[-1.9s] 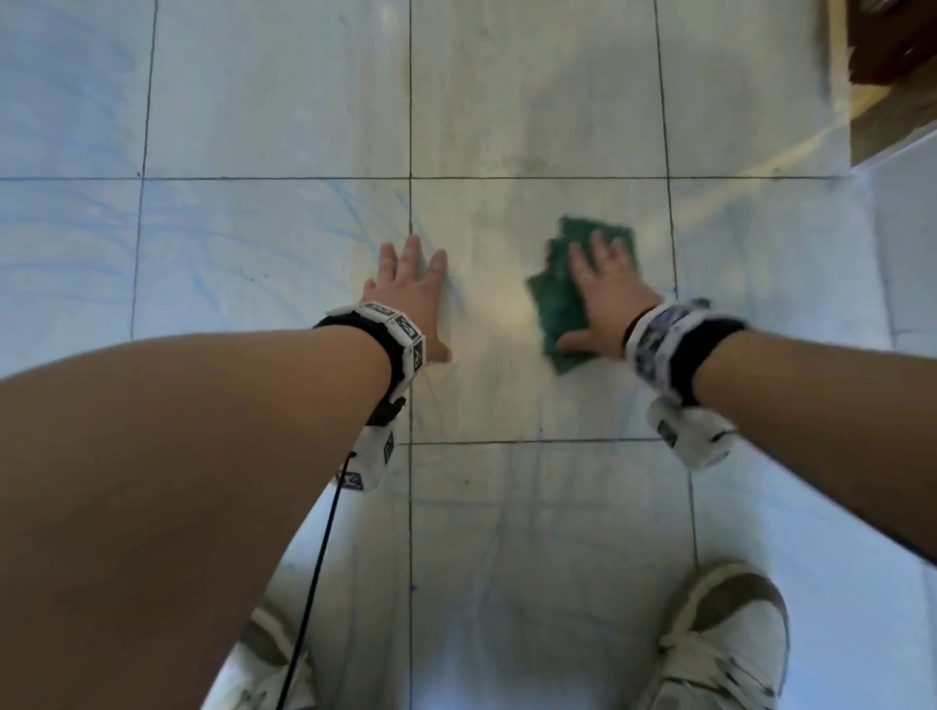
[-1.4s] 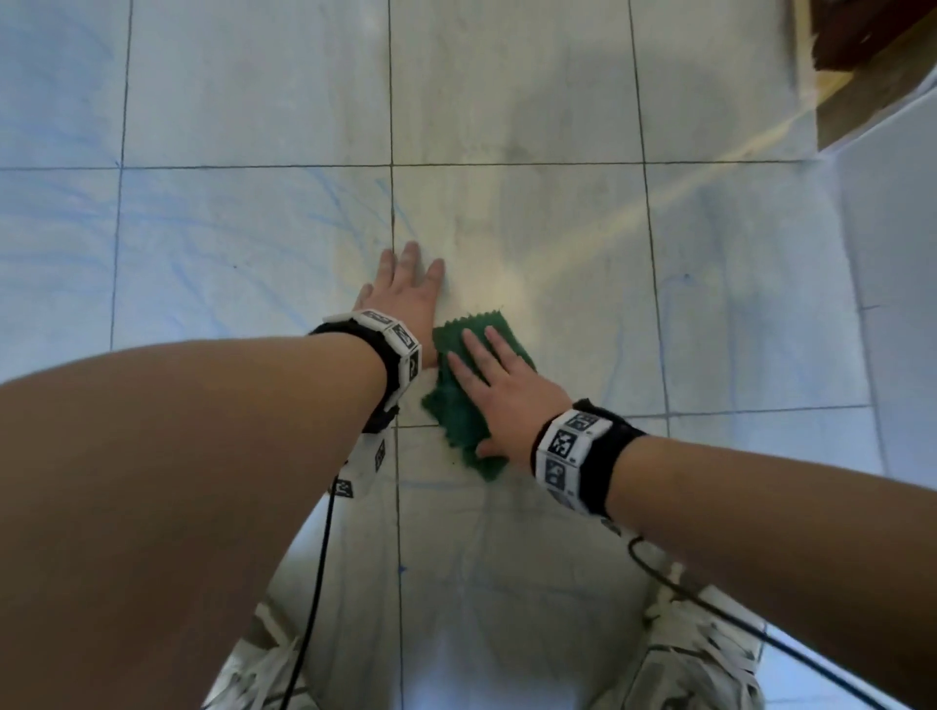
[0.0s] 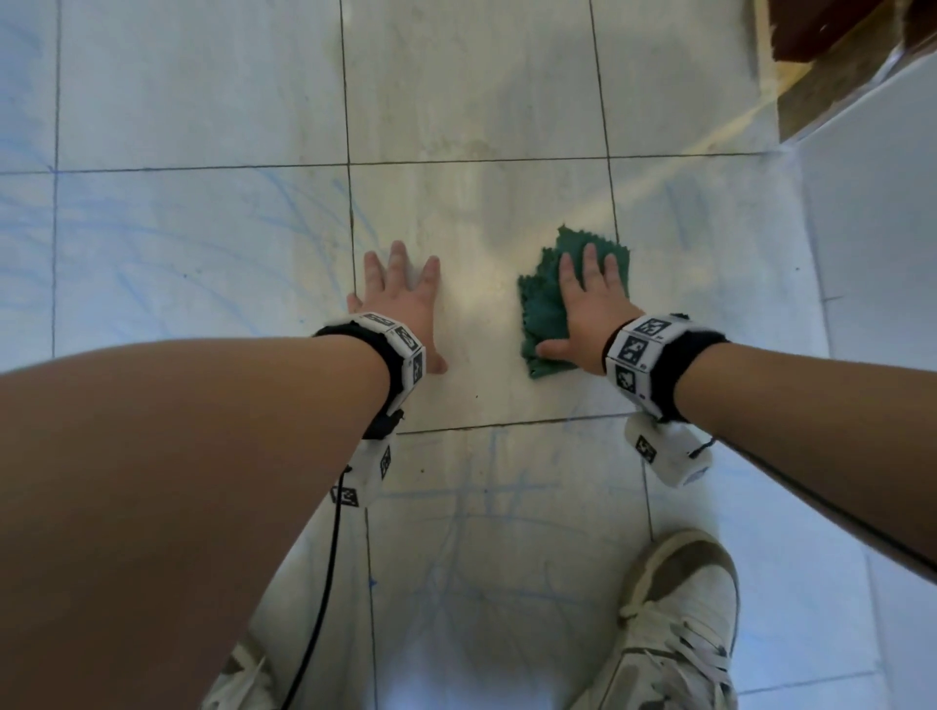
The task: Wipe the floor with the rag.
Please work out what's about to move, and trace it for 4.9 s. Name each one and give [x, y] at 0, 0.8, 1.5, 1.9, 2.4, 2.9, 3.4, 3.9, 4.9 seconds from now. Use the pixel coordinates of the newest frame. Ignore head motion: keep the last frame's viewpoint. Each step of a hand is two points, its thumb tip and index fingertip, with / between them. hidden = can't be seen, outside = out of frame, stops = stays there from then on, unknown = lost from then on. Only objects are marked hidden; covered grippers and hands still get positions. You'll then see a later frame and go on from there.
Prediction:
green rag: [572, 299] [559, 251] [665, 193] [570, 257] [558, 280] [730, 197] [585, 255] [709, 301] [561, 272]
left hand: [439, 366]/[428, 256] [438, 367]/[428, 256] [485, 328]/[477, 222] [487, 327]/[483, 221] stops
right hand: [534, 344]/[567, 252] [542, 289]/[559, 214] [635, 223]/[674, 162] [568, 293]/[573, 218] [548, 317]/[558, 240] [690, 218]/[742, 168] [573, 293]/[588, 220] [669, 322]/[725, 272] [542, 307]/[564, 235]

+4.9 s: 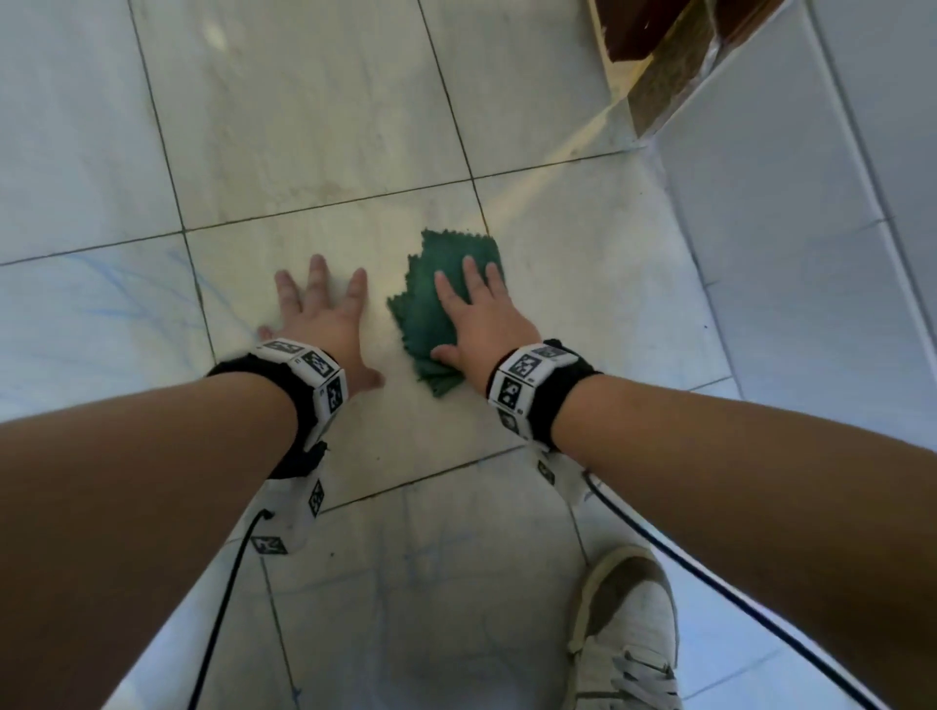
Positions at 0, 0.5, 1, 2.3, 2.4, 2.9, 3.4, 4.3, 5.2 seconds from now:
green rag: [447, 306] [611, 203] [411, 354] [661, 369] [612, 375] [623, 356] [459, 406] [548, 348] [301, 345]
left hand: [381, 380]/[357, 270] [380, 381]/[358, 271] [370, 383]/[354, 275] [407, 405]/[387, 297] [405, 407]/[388, 299] [396, 410]/[388, 299] [405, 409]/[390, 296] [394, 409]/[385, 298] [337, 401]/[316, 317]
right hand: [434, 346]/[443, 267] [569, 218]/[627, 174] [400, 402]/[391, 322] [623, 392]/[676, 343] [575, 408]/[620, 345] [586, 389]/[631, 325] [437, 454]/[453, 368] [518, 385]/[548, 309] [376, 393]/[387, 297]

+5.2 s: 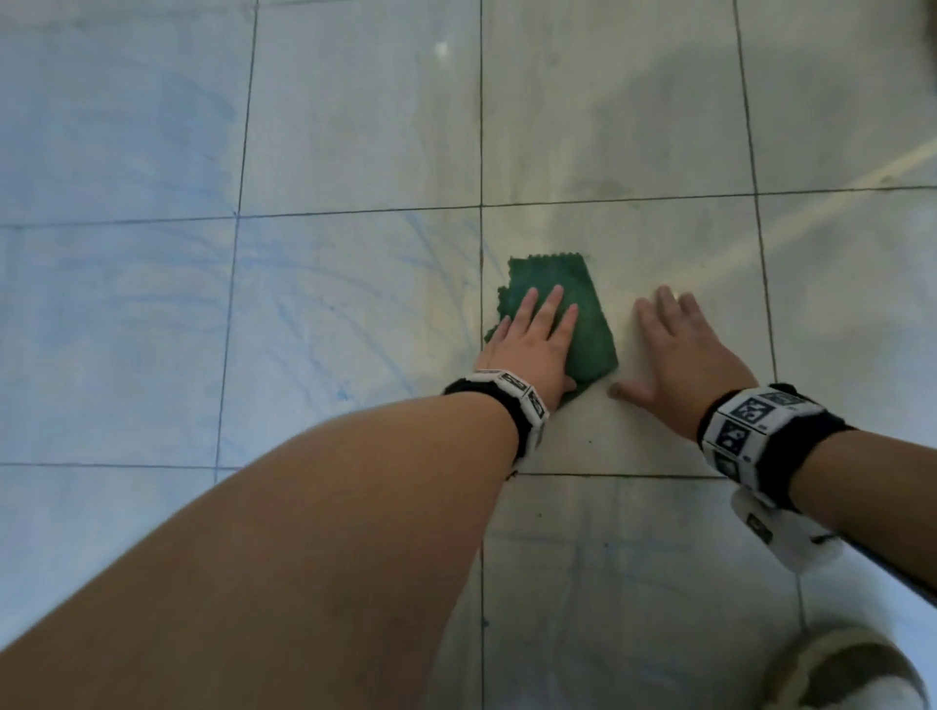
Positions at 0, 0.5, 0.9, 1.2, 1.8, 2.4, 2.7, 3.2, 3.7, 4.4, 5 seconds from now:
green rag: [552, 322] [410, 274] [473, 247] [389, 258] [469, 265] [330, 275] [417, 275] [304, 253] [266, 261] [287, 291] [365, 283]
left hand: [572, 379]/[570, 300] [445, 323]/[418, 243] [507, 303]/[481, 220] [439, 300]/[397, 227] [502, 309]/[481, 233] [370, 296]/[326, 235] [449, 310]/[421, 236] [345, 276]/[298, 216] [308, 278]/[253, 223] [323, 317]/[278, 250] [397, 322]/[369, 241]
right hand: [609, 382]/[641, 295] [532, 387]/[546, 270] [535, 387]/[552, 271] [535, 388]/[549, 271] [531, 387]/[545, 272] [525, 388]/[537, 269] [492, 387]/[495, 271] [465, 382]/[460, 263] [459, 378]/[449, 260] stops

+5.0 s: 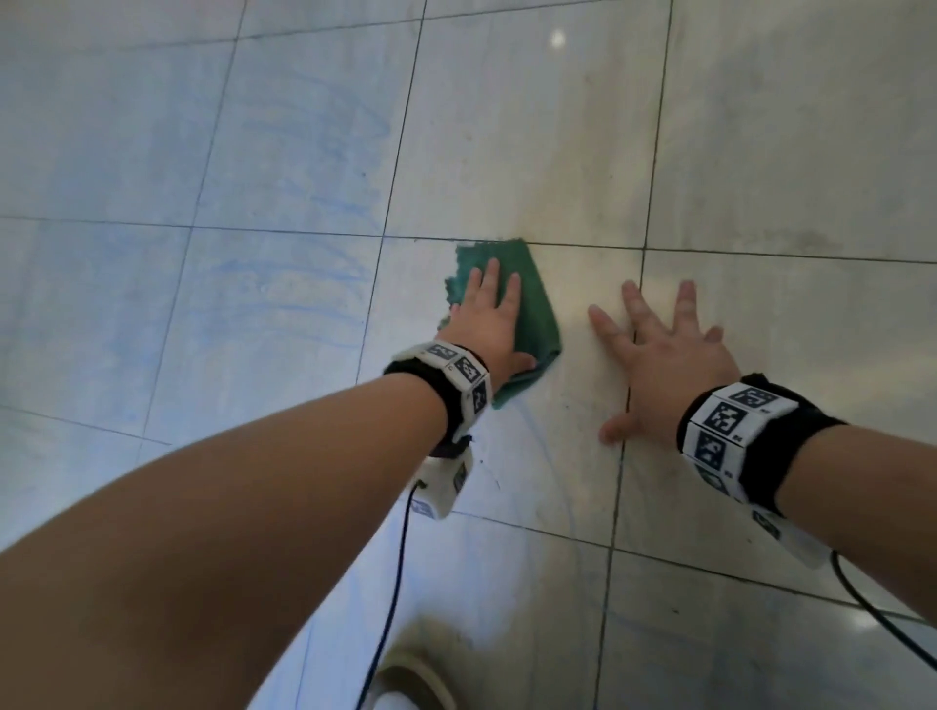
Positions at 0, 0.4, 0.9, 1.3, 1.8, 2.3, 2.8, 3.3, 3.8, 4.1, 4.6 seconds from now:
green rag: [501, 316] [413, 252] [429, 306] [416, 317] [581, 410] [394, 399] [575, 450] [389, 409] [432, 411] [425, 424] [486, 332]
left hand: [529, 362]/[510, 272] [451, 276]/[404, 208] [460, 335]/[423, 259] [451, 347]/[409, 274] [615, 473]/[606, 375] [434, 438]/[399, 354] [590, 522]/[596, 418] [422, 451]/[394, 364] [458, 464]/[443, 369] [446, 474]/[433, 377] [509, 390]/[502, 292]
right hand: [594, 438]/[594, 304] [594, 438]/[598, 304] [596, 439]/[597, 305] [597, 440]/[596, 304] [621, 438]/[606, 321] [626, 460]/[612, 329] [634, 467]/[620, 335] stops

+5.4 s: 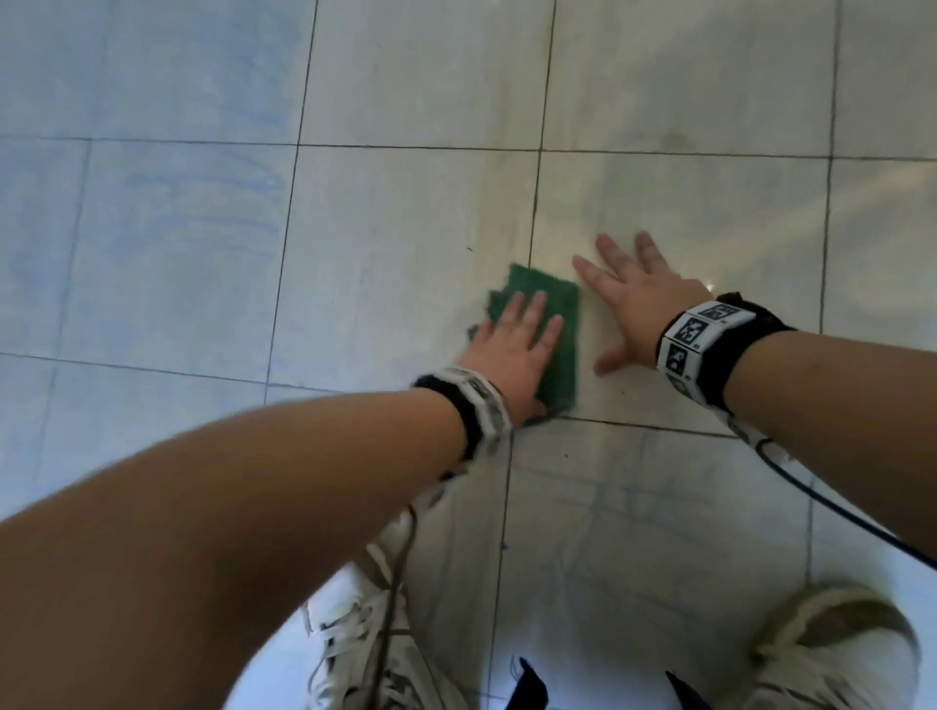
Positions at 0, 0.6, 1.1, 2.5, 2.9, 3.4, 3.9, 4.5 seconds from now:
green rag: [527, 340] [465, 298] [527, 250] [646, 344] stops
left hand: [544, 409]/[559, 316] [495, 348]/[480, 255] [558, 301]/[541, 206] unknown
right hand: [597, 373]/[577, 257] [607, 374]/[588, 253] [614, 372]/[611, 251] unknown

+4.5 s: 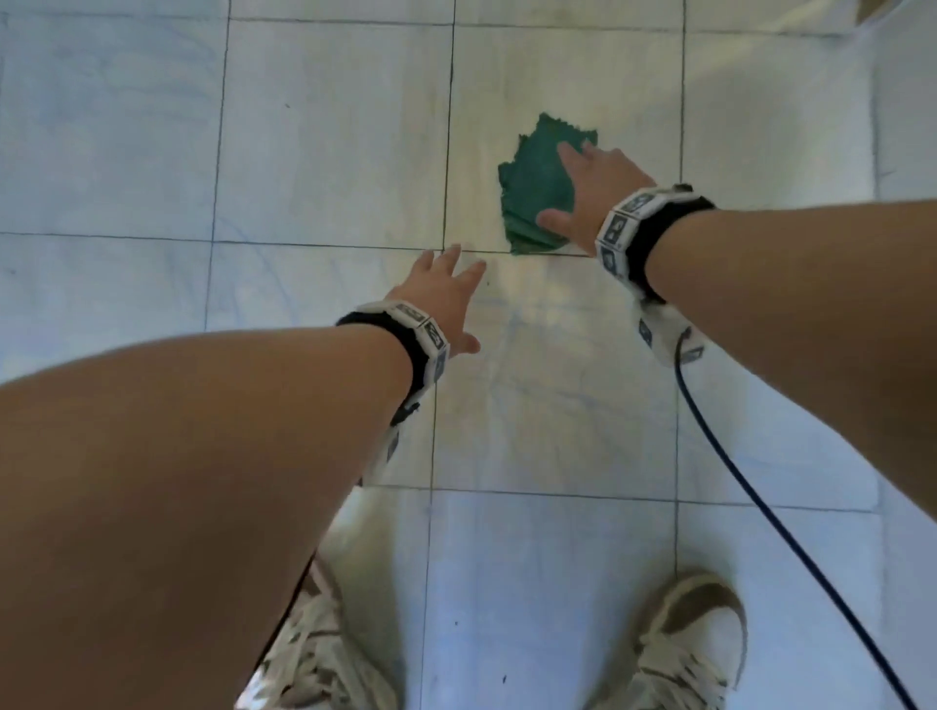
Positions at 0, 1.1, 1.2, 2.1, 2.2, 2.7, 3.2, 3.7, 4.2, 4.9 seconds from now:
green rag: [545, 183] [515, 409] [555, 336] [627, 293] [541, 352] [696, 332] [676, 408] [575, 412] [765, 297] [676, 300]
left hand: [477, 341]/[477, 251] [470, 343]/[474, 266] [470, 344]/[473, 267] [469, 351]/[480, 275] [470, 352]/[481, 275] [522, 379]/[535, 297] [523, 381]/[538, 302] [529, 377]/[540, 295] [567, 367]/[582, 282] [568, 365]/[581, 283]
right hand: [540, 214]/[568, 138] [520, 475]/[499, 383] [534, 398]/[542, 306] [578, 352]/[616, 258] [525, 423]/[524, 322] [640, 382]/[699, 297] [633, 466]/[676, 371] [554, 486]/[560, 379] [698, 335]/[783, 261] [627, 359]/[678, 266]

